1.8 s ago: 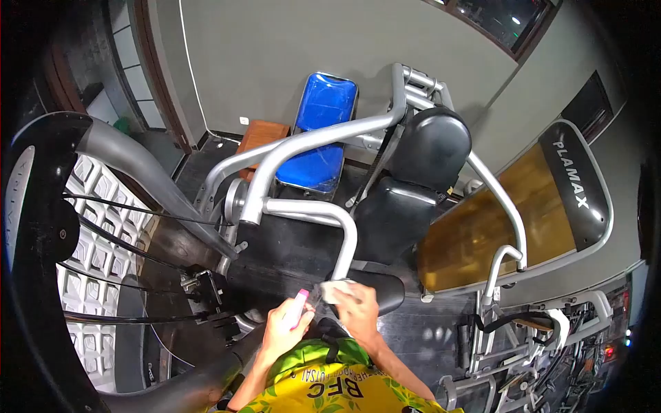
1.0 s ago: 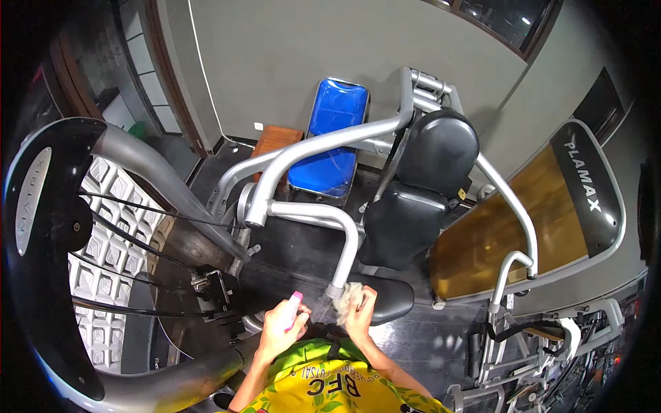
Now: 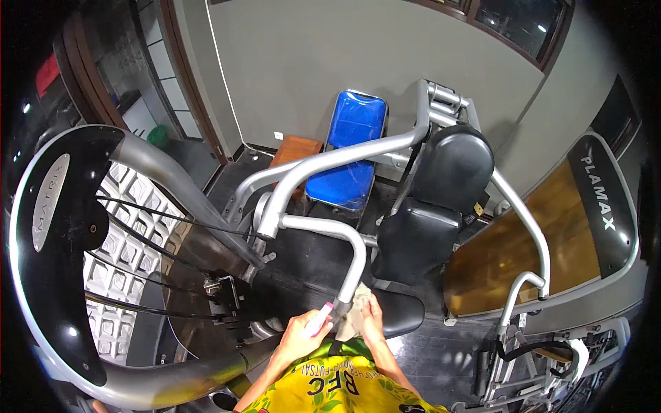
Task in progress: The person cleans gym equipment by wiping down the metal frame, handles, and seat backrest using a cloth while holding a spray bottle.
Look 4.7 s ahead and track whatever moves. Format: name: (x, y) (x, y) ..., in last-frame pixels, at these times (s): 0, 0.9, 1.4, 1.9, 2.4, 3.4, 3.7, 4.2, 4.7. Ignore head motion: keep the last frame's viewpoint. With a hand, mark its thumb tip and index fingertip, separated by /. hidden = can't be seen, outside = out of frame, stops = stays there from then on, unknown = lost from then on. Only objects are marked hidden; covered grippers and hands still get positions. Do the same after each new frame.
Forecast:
spray bottle with pink cap: (318, 320) (326, 318) (311, 332) (315, 342) (311, 342) (303, 343) (300, 337) (309, 329) (307, 331)
beige cleaning cloth: (354, 313) (367, 257) (344, 289) (333, 300) (365, 256) (319, 293) (349, 243) (359, 238) (372, 263)
left hand: (330, 324)/(328, 319) (343, 320)/(339, 317) (328, 333)/(325, 329) (331, 343)/(328, 341) (327, 343)/(324, 339) (320, 342)/(317, 337) (317, 337)/(314, 332) (325, 332)/(324, 328) (324, 333)/(322, 328)
right hand: (364, 299)/(361, 290) (368, 268)/(375, 250) (353, 297)/(345, 288) (345, 304)/(338, 297) (343, 262)/(341, 252) (333, 293)/(327, 291) (353, 257)/(350, 242) (364, 246)/(365, 228) (377, 255)/(383, 245)

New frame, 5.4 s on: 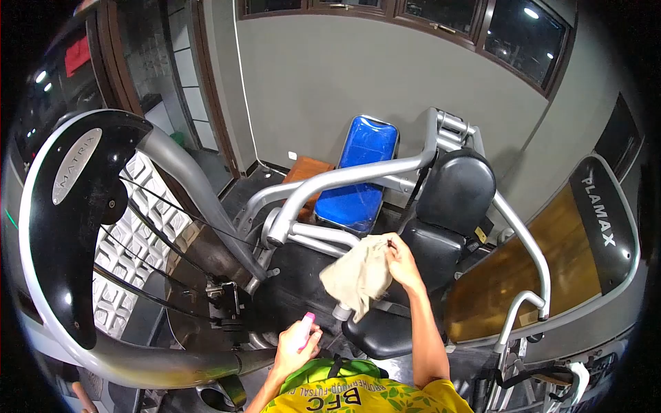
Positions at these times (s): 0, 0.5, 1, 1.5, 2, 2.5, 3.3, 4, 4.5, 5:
beige cleaning cloth: (358, 274) (355, 264) (342, 243) (352, 265) (367, 269) (357, 261) (363, 270) (352, 257) (359, 257) (382, 263)
right hand: (380, 249)/(377, 241) (355, 265)/(369, 242) (353, 244)/(352, 226) (366, 261)/(366, 246) (371, 249)/(368, 245) (363, 276)/(369, 253) (394, 231)/(387, 225) (367, 255)/(373, 238) (364, 255)/(379, 235) (383, 269)/(397, 244)

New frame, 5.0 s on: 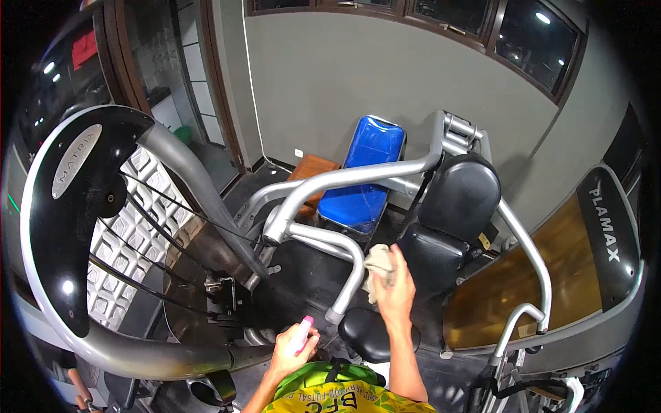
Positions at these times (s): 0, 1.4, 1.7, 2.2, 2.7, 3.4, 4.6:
spray bottle with pink cap: (299, 335) (273, 285) (274, 283) (301, 299) (316, 306) (283, 296) (263, 256)
beige cleaning cloth: (377, 268) (297, 222) (334, 232) (322, 229) (340, 240) (355, 264) (319, 230)
left hand: (317, 337)/(315, 332) (288, 288)/(286, 283) (289, 285)/(287, 281) (316, 299)/(314, 294) (333, 309)/(330, 304) (299, 296)/(296, 291) (276, 257)/(271, 256)
right hand: (378, 274)/(393, 249) (298, 221)/(301, 218) (342, 232)/(338, 225) (326, 245)/(315, 234) (344, 275)/(342, 271) (338, 283)/(335, 279) (326, 243)/(319, 230)

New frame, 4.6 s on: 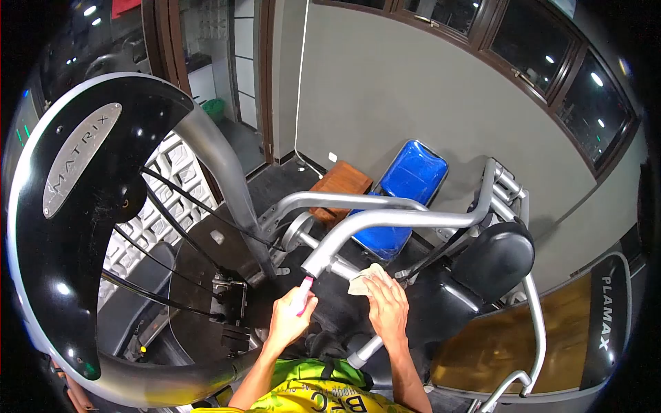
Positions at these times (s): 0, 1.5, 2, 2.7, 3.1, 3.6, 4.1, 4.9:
spray bottle with pink cap: (301, 296) (273, 315) (277, 317) (283, 321) (287, 325) (290, 324) (267, 322) (269, 325)
beige cleaning cloth: (367, 280) (328, 241) (327, 240) (314, 253) (353, 223) (334, 225) (323, 266) (328, 265)
left hand: (315, 301)/(310, 298) (290, 317)/(286, 311) unknown
right hand: (371, 295)/(367, 281) (342, 255)/(327, 248) (340, 259)/(324, 251) (325, 255)/(313, 255) (326, 238)/(316, 237) (333, 228)/(324, 225) (321, 305)/(319, 296) (337, 296)/(329, 288)

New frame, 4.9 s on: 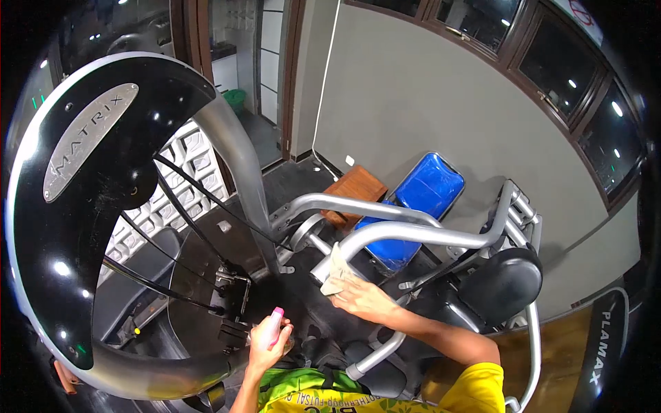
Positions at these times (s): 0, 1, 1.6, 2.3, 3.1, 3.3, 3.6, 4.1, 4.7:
spray bottle with pink cap: (271, 328) (285, 336) (296, 328) (289, 325) (287, 325) (280, 324) (283, 327) (302, 322) (294, 322)
beige cleaning cloth: (338, 274) (371, 237) (394, 265) (373, 248) (295, 283) (300, 275) (378, 212) (345, 247) (370, 278)
left hand: (290, 327)/(286, 322) (304, 338)/(301, 332) (312, 334)/(311, 327) (308, 329)/(305, 322) (304, 327)/(301, 321) (298, 327)/(295, 320) (299, 329)/(297, 324) (317, 328)/(316, 322) (310, 328)/(308, 323)
right hand: (344, 306)/(337, 298) (384, 242)/(378, 226) (406, 252)/(405, 254) (387, 246)/(382, 233) (308, 282)/(299, 278) (311, 280)/(303, 279) (389, 225)/(383, 222) (368, 261)/(355, 251) (378, 264)/(369, 262)

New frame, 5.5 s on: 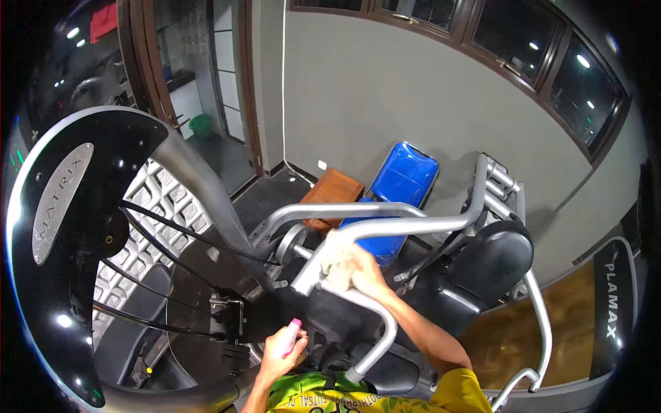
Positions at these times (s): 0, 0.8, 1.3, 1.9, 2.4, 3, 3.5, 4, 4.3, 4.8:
spray bottle with pink cap: (288, 338) (292, 332) (285, 332) (268, 338) (263, 335) (268, 325) (279, 320) (283, 327) (285, 326) hidden
beige cleaning cloth: (338, 260) (304, 255) (305, 253) (285, 283) (328, 234) (335, 287) (331, 242) (364, 225) (346, 227) (358, 226)
left hand: (304, 340)/(302, 335) (310, 337)/(307, 331) (302, 335)/(301, 329) (285, 339)/(281, 328) (281, 335)/(279, 329) (286, 326)/(283, 320) (297, 322)/(295, 316) (300, 330)/(299, 325) (303, 330)/(300, 323) unknown
right hand: (342, 258)/(336, 248) (321, 268)/(311, 265) (316, 266)/(301, 262) (289, 285)/(283, 280) (338, 250)/(327, 245) (343, 271)/(336, 264) (338, 256)/(335, 251) (370, 243)/(367, 233) (343, 248)/(332, 241) (367, 233)/(361, 227)

